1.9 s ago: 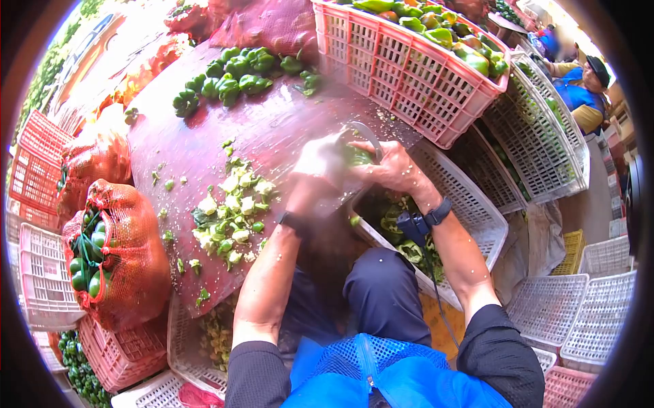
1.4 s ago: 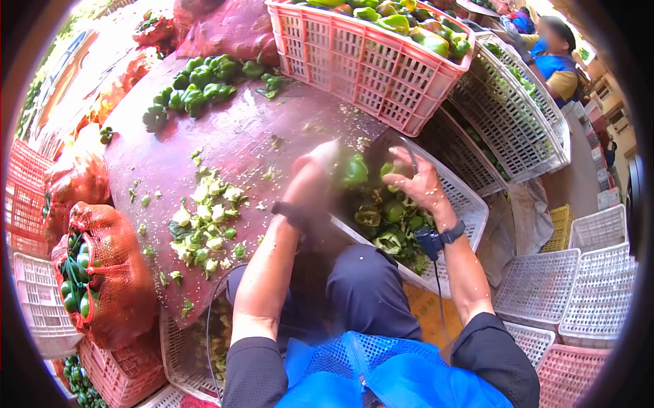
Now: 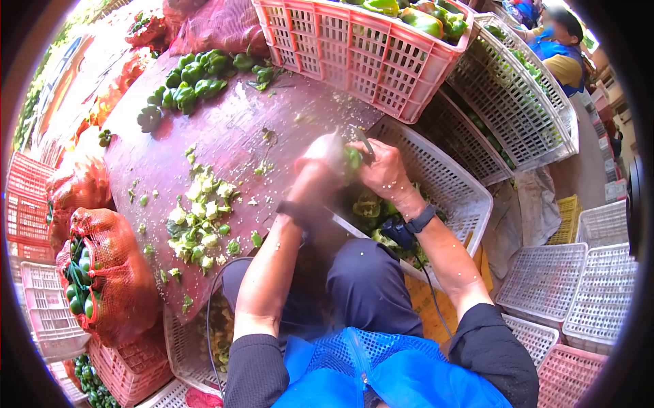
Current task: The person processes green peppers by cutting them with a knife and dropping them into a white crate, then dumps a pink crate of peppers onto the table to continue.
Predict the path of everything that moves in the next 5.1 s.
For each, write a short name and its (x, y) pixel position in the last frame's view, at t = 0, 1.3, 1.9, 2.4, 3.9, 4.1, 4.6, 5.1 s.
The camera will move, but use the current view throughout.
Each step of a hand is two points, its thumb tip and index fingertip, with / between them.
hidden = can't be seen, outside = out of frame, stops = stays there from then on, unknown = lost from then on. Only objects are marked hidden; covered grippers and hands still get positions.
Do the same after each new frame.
curved knife: (365, 142) (325, 124) hidden hidden hidden (179, 154) hidden hidden
green pepper: (352, 159) (300, 151) hidden hidden hidden hidden hidden hidden
pile of pepper scraps: (200, 219) (200, 219) (202, 219) (200, 315) (223, 324) stops
left hand: (345, 159)/(339, 154) (273, 135)/(271, 132) (166, 217)/(165, 201) (172, 318)/(170, 309) (157, 263)/(154, 248) (140, 208)/(134, 207) (136, 190)/(137, 185) (158, 249)/(163, 244)
right hand: (351, 160)/(349, 146) (299, 156)/(299, 149) (234, 207)/(208, 177) (186, 306)/(169, 296) (179, 223)/(171, 213) (187, 176)/(183, 152) (183, 173)/(185, 167) (212, 158)/(211, 153)

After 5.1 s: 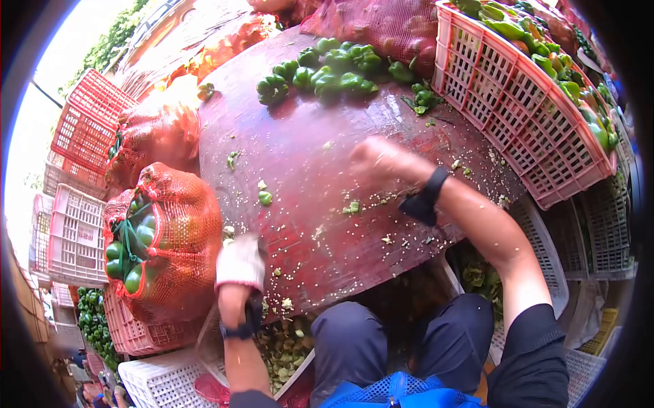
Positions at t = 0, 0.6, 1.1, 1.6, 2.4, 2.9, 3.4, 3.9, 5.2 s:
curved knife: hidden hidden hidden hidden (228, 62) (224, 75) (220, 86) hidden hidden
green pepper: hidden hidden hidden hidden hidden hidden hidden (327, 66) (412, 154)
green pepper: hidden hidden hidden hidden hidden hidden hidden (316, 56) (374, 150)
green pepper: (205, 91) (205, 91) (205, 91) (205, 91) (205, 91) (201, 92) (249, 72) (315, 54) (359, 118)
left hand: (251, 248)/(257, 244) (262, 99)/(261, 94) (282, 71)/(284, 64) (235, 127)/(227, 129) (235, 120)/(226, 123) (233, 120)/(229, 122) (233, 123)/(227, 124) (233, 118)/(228, 120) (348, 122)/(359, 102)
right hand: (355, 172)/(352, 164) (423, 107)/(436, 97) (426, 109)/(437, 97) (430, 110)/(439, 102) (226, 73)/(228, 61) (197, 95)/(194, 82) (230, 85)/(225, 81) (301, 47)/(310, 39) (378, 113)/(382, 99)

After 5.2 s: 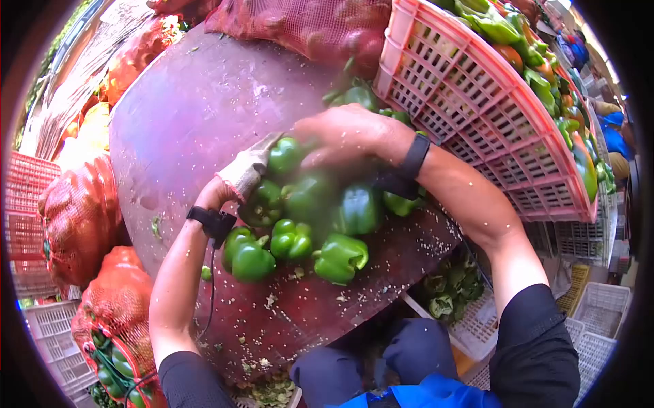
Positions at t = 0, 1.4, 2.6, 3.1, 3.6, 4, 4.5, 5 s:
curved knife: hidden (491, 194) hidden (503, 324) (535, 317) (515, 315) (514, 302) (512, 290)
green pepper: (248, 257) (275, 311) (299, 362) (465, 353) (502, 316) (476, 326) (474, 310) (494, 298)
green pepper: (358, 209) (395, 232) stops
green pepper: (402, 200) (419, 205) stops
green pepper: (262, 204) (281, 254) stops
green pepper: (310, 199) (345, 241) stops
green pepper: (284, 156) (310, 210) stops
left hand: (271, 167)/(281, 134) (252, 286)/(244, 267) (310, 337)/(278, 324) (441, 343)/(446, 328) (457, 271)/(457, 264) (476, 317)/(478, 294) (462, 281)/(462, 276) (468, 275)/(465, 270)
right hand: (309, 166)/(311, 135) (470, 201)/(463, 202) (316, 360)/(302, 319) (452, 360)/(467, 328) (510, 337)/(513, 312) (482, 344)/(499, 313) (478, 327)/(486, 310) (490, 320)/(500, 301)

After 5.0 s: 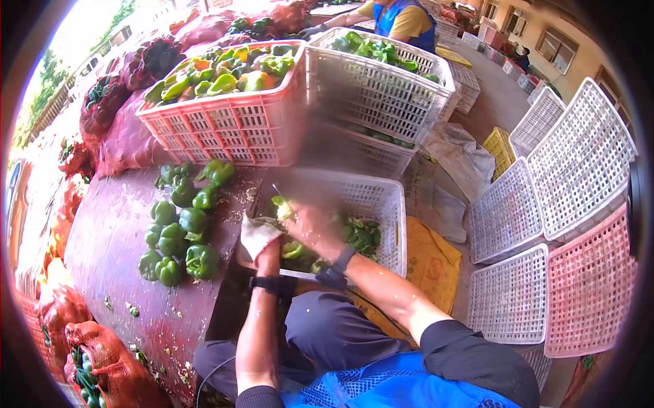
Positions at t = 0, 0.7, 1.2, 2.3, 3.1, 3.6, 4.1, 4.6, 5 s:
curved knife: (277, 191) (286, 201) (264, 213) (186, 241) (255, 212) (279, 189) (245, 206) (270, 189) (314, 168)
green pepper: (283, 210) (293, 222) (292, 226) hidden hidden hidden hidden hidden hidden
green pepper: (201, 262) (201, 262) (201, 262) (199, 254) (260, 234) (272, 223) (274, 222) (275, 210) (291, 217)
left hand: (269, 216)/(265, 215) (286, 220)/(277, 207) (292, 226)/(285, 221) (206, 272)/(201, 266) (249, 229)/(236, 222) (247, 207)/(267, 200) (270, 225)/(261, 216) (272, 219)/(262, 217) (277, 215)/(270, 210)
right hand: (285, 225)/(286, 207) (288, 234)/(284, 220) (286, 236)/(279, 217) (210, 263)/(189, 243) (256, 247)/(253, 227) (274, 212)/(269, 205) (270, 229)/(256, 208) (266, 215)/(268, 202) (303, 196)/(303, 181)

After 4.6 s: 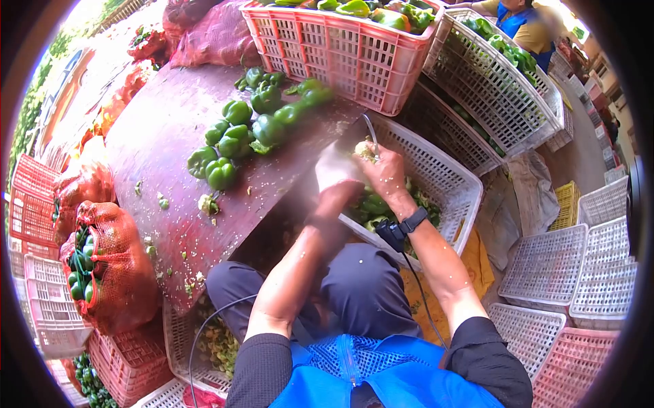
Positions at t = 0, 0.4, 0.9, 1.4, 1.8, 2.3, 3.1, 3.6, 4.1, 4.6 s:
curved knife: (371, 131) (422, 130) (285, 116) (272, 103) (302, 117) (317, 117) (380, 128) (380, 133) (368, 138) (366, 137)
green pepper: (365, 153) (375, 167) hidden hidden hidden hidden hidden hidden hidden hidden
green pepper: (269, 130) (269, 130) (269, 130) (271, 131) (280, 139) (322, 145) (366, 150) (375, 156) (352, 160) (351, 158)
left hand: (360, 161)/(350, 154) (365, 160)/(359, 151) (244, 157)/(245, 157) (209, 177)/(209, 174) (284, 164)/(282, 162) (317, 155)/(308, 146) (356, 167)/(354, 159) (361, 163)/(359, 152) (355, 163)/(344, 153) (358, 155)/(342, 142)
right hand: (356, 154)/(363, 143) (400, 152)/(404, 137) (278, 148)/(285, 123) (274, 131)/(283, 117) (291, 145)/(298, 135) (321, 151)/(319, 129) (355, 156)/(357, 147) (369, 163)/(371, 157) (353, 168)/(353, 156) (351, 169)/(351, 165)

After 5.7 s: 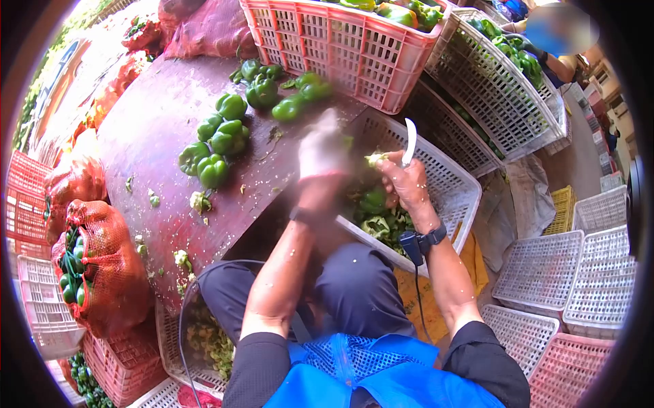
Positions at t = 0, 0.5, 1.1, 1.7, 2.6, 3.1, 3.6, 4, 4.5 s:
curved knife: (410, 141) (303, 103) (305, 93) (337, 119) (327, 105) (370, 113) (410, 133) (347, 136) (398, 119)
green pepper: (287, 109) (287, 109) (288, 109) (302, 144) (310, 128) (329, 145) (320, 131) (346, 155) (384, 140)
left hand: (349, 139)/(339, 130) (217, 160)/(215, 161) (243, 136)/(242, 128) (301, 161)/(299, 156) (312, 143)/(296, 124) (333, 163)/(326, 148) (314, 134)/(311, 128) (333, 151)/(332, 145) (357, 169)/(355, 159)
right hand: (380, 160)/(382, 158) (297, 132)/(299, 108) (289, 121)/(296, 100) (334, 134)/(332, 153) (310, 146)/(310, 111) (343, 148)/(336, 137) (384, 153)/(386, 142) (350, 160)/(346, 138) (376, 145)/(378, 128)

